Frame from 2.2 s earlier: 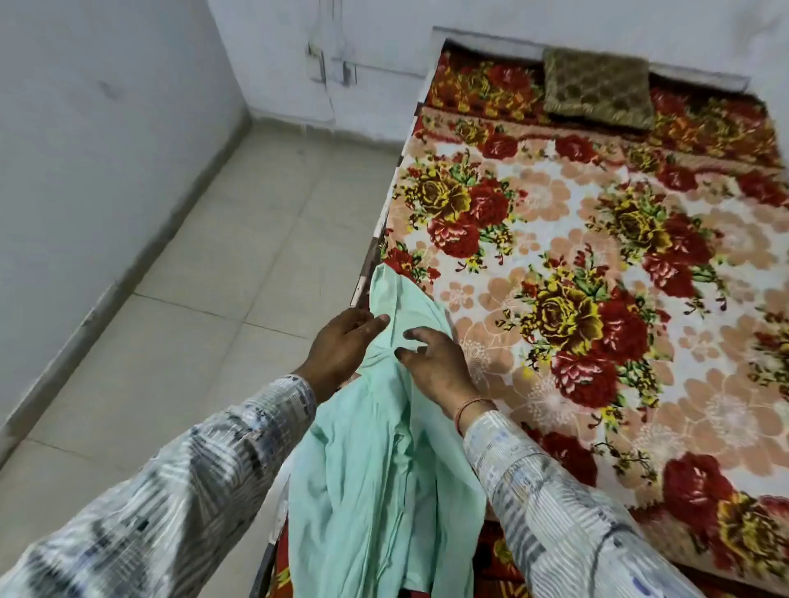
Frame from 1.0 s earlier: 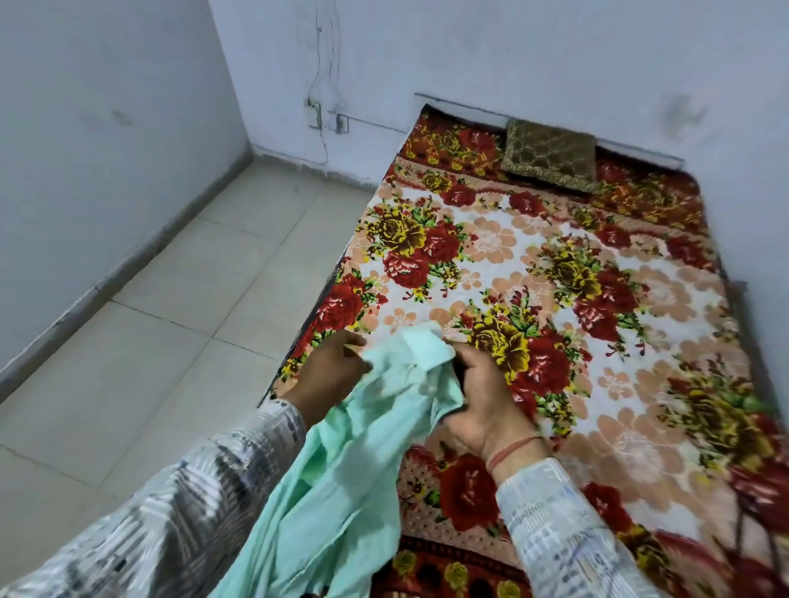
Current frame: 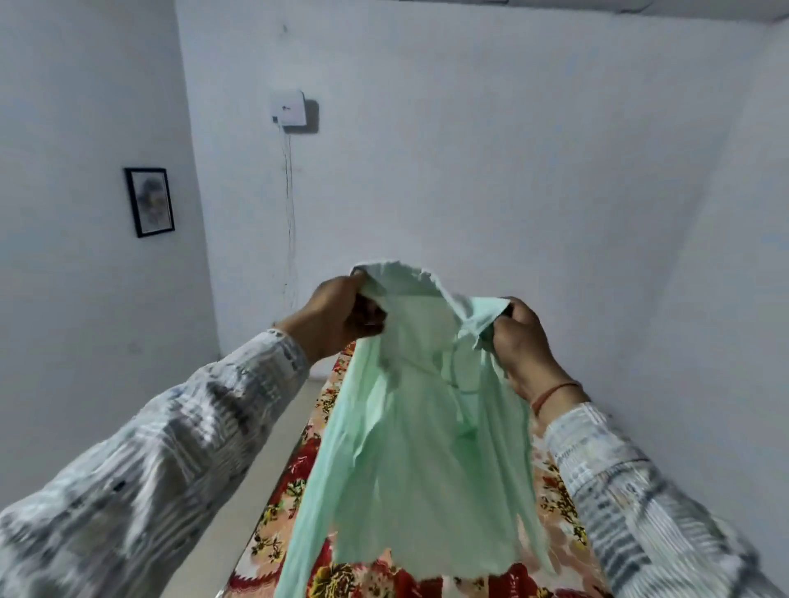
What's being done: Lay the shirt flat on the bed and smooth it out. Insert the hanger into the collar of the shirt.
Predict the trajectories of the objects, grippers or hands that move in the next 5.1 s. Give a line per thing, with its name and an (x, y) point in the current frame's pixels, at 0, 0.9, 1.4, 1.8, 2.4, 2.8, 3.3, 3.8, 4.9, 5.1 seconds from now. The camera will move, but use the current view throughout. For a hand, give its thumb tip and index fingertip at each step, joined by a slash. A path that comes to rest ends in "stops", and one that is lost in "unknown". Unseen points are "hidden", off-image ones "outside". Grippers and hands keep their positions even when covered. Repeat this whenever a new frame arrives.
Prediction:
mint green shirt: (419, 444) (348, 528) outside (345, 593) outside outside (435, 520) (417, 551) (441, 553) (441, 553)
left hand: (368, 279)/(376, 294) (371, 232)/(313, 266) (377, 238)/(364, 277) (378, 216)/(349, 261) (365, 257)/(372, 294) (412, 359)/(394, 376) (414, 418)/(405, 426) (399, 464)/(389, 441) (522, 538)/(514, 516) (580, 578)/(569, 558)
right hand: (490, 327)/(478, 311) (500, 304)/(509, 301) (461, 336)/(459, 321) (471, 307)/(501, 321) (531, 316)/(503, 347) (473, 401)/(498, 412) (459, 433)/(472, 445) (441, 466)/(448, 456) (527, 535)/(536, 522) (588, 580)/(595, 569)

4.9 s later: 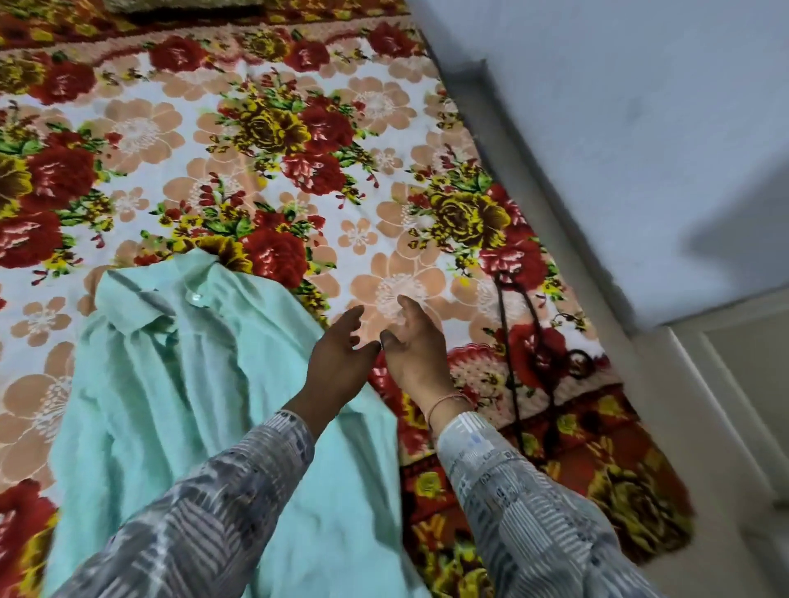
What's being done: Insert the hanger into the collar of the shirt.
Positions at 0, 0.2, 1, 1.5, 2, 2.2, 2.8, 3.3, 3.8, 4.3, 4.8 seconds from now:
mint green shirt: (216, 425) (216, 425) (216, 425) (216, 425) (207, 436) (168, 437) (117, 457) (136, 438) (166, 440) (154, 425) (191, 424)
black plastic hanger: (533, 367) (533, 367) (524, 347) (338, 322) (259, 326) (257, 324) (167, 313) (148, 306) (127, 306) (129, 302) (187, 281)
left hand: (388, 345)/(371, 307) (479, 358)/(460, 327) (514, 358)/(506, 349) (256, 320)/(255, 330) (156, 334)/(150, 319) (96, 307)/(96, 303) (104, 327)/(111, 314) (101, 268)/(105, 280) (77, 269)/(81, 286) (81, 275)/(84, 282) (159, 295)/(153, 273)
right hand: (396, 334)/(408, 301) (490, 352)/(496, 327) (552, 332)/(543, 338) (344, 299)/(346, 318) (250, 302)/(262, 321) (239, 303)/(249, 317) (132, 286)/(146, 290) (141, 255)/(140, 249) (200, 306)/(216, 308) (233, 216)/(253, 229) (215, 322)/(208, 313)

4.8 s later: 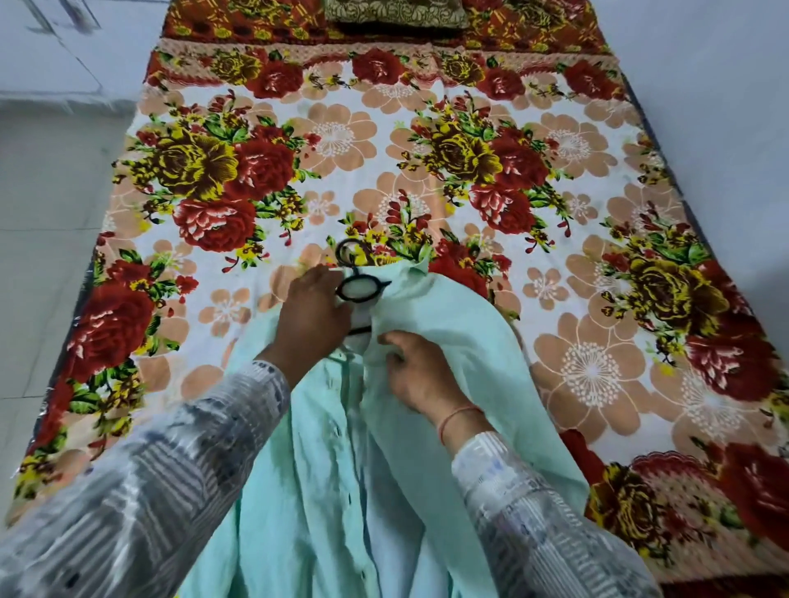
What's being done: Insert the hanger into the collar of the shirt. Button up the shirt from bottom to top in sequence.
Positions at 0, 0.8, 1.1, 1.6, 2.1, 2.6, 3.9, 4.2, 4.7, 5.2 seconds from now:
mint green shirt: (364, 475) (396, 493) (414, 502) (417, 518) (404, 528) (394, 542) outside outside outside outside
left hand: (344, 314)/(339, 288) (397, 419)/(389, 425) (443, 420)/(438, 437) (460, 463)/(457, 468) (456, 548)/(455, 521) (436, 562)/(457, 549) outside outside outside (372, 576)/(355, 588)
right hand: (399, 359)/(387, 345) (526, 370)/(542, 358) (516, 439)/(535, 448) (536, 475)/(534, 462) (535, 512)/(513, 493) (550, 565)/(504, 568) outside outside outside (438, 582)/(439, 589)

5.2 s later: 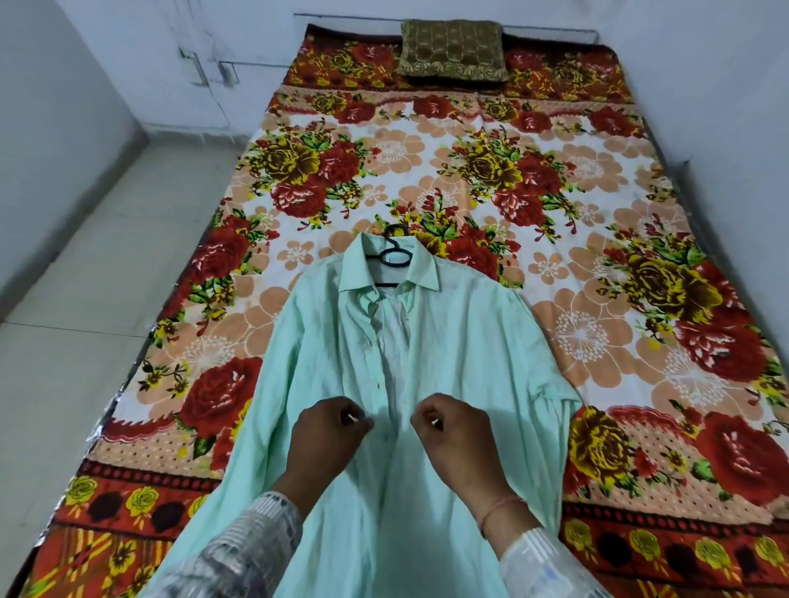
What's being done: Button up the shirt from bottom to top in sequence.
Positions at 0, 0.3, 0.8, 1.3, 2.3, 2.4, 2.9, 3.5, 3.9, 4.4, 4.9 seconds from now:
mint green shirt: (385, 444) (386, 411) (375, 392) (374, 392) (379, 435) (380, 437) (374, 447) (365, 460) (367, 463) (376, 465) (376, 473)
left hand: (369, 417)/(355, 420) (294, 382)/(269, 368) (217, 363)/(224, 346) (250, 343)/(254, 318) (279, 505)/(272, 492) (244, 502)/(239, 490) (232, 592)/(223, 571) (305, 566)/(298, 559) (354, 577)/(338, 572) outside/(375, 581) (412, 559)/(371, 586)
right hand: (414, 414)/(414, 418) (369, 317)/(378, 315) (394, 270)/(399, 269) (387, 300)/(393, 286) (379, 511)/(382, 486) (385, 518)/(381, 488) outside/(368, 537) (370, 563)/(373, 555) (369, 587)/(368, 561) outside (455, 544)/(460, 551)

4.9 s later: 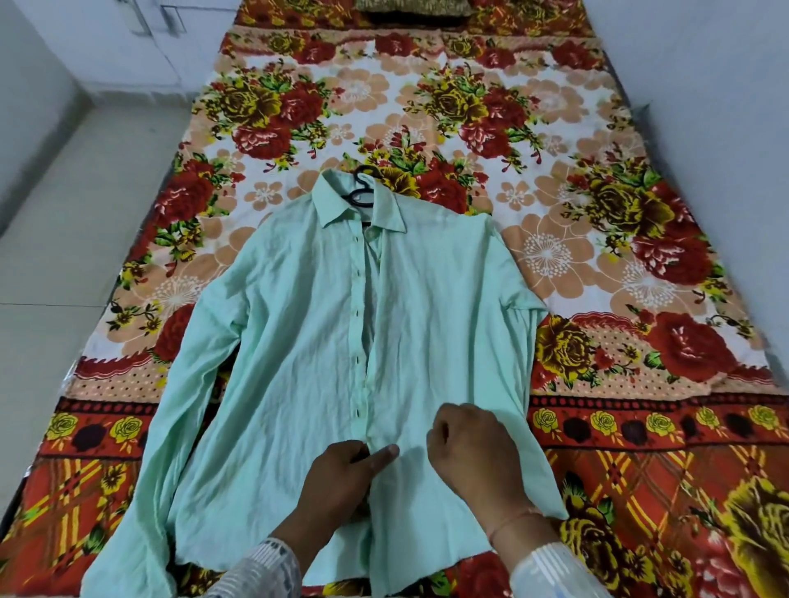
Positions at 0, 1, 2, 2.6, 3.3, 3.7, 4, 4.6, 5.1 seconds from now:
mint green shirt: (360, 382) (356, 334) (358, 327) (359, 329) (359, 323) (355, 332) (358, 343) (358, 366) (357, 374)
left hand: (399, 448)/(362, 475) (359, 306)/(351, 320) (354, 279)/(352, 287) (356, 280)/(353, 287) (366, 270)/(362, 278) (356, 310)/(348, 308) (359, 368)/(356, 357) (351, 485)/(349, 476) (364, 473)/(361, 469)
right hand: (437, 428)/(441, 436) (370, 250)/(373, 250) (365, 229)/(371, 239) (361, 216)/(375, 234) (362, 200)/(359, 213) (359, 280)/(358, 283) (373, 359)/(369, 361) (383, 490)/(380, 480) (383, 478)/(389, 471)

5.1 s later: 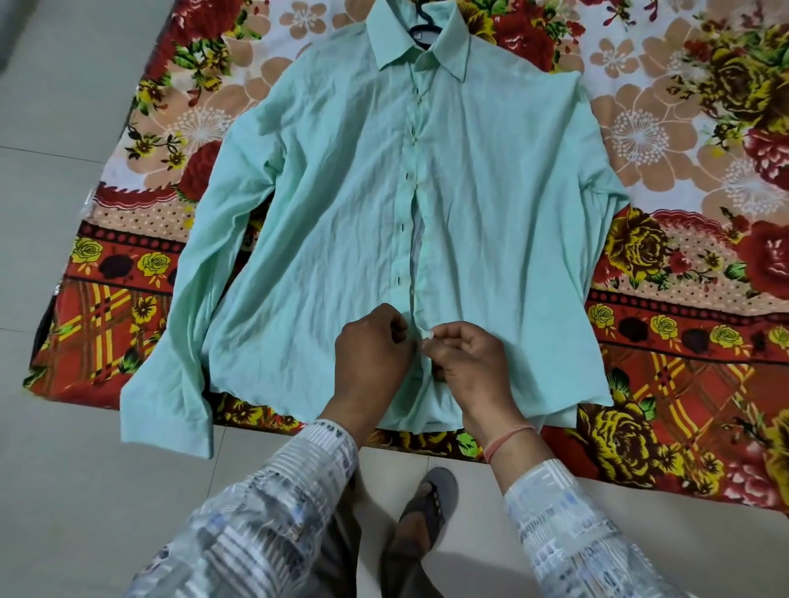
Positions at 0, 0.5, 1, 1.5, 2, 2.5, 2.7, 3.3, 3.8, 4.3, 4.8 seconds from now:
left hand: (403, 338)/(400, 333) (389, 350)/(388, 335) (397, 349)/(393, 337) (395, 350)/(390, 334) (395, 353)/(391, 334) (397, 355)/(391, 334) (396, 353)/(393, 336) (410, 288)/(396, 279) (381, 292)/(380, 283) (385, 292)/(382, 279) (387, 290)/(387, 282)
right hand: (423, 344)/(430, 339) (401, 342)/(400, 337) (406, 342)/(398, 341) (405, 340)/(402, 337) (404, 341)/(399, 340) (404, 340)/(399, 340) (407, 342)/(402, 352) (417, 314)/(409, 318) (402, 292)/(399, 293) (403, 280)/(399, 289) (404, 286)/(396, 290)

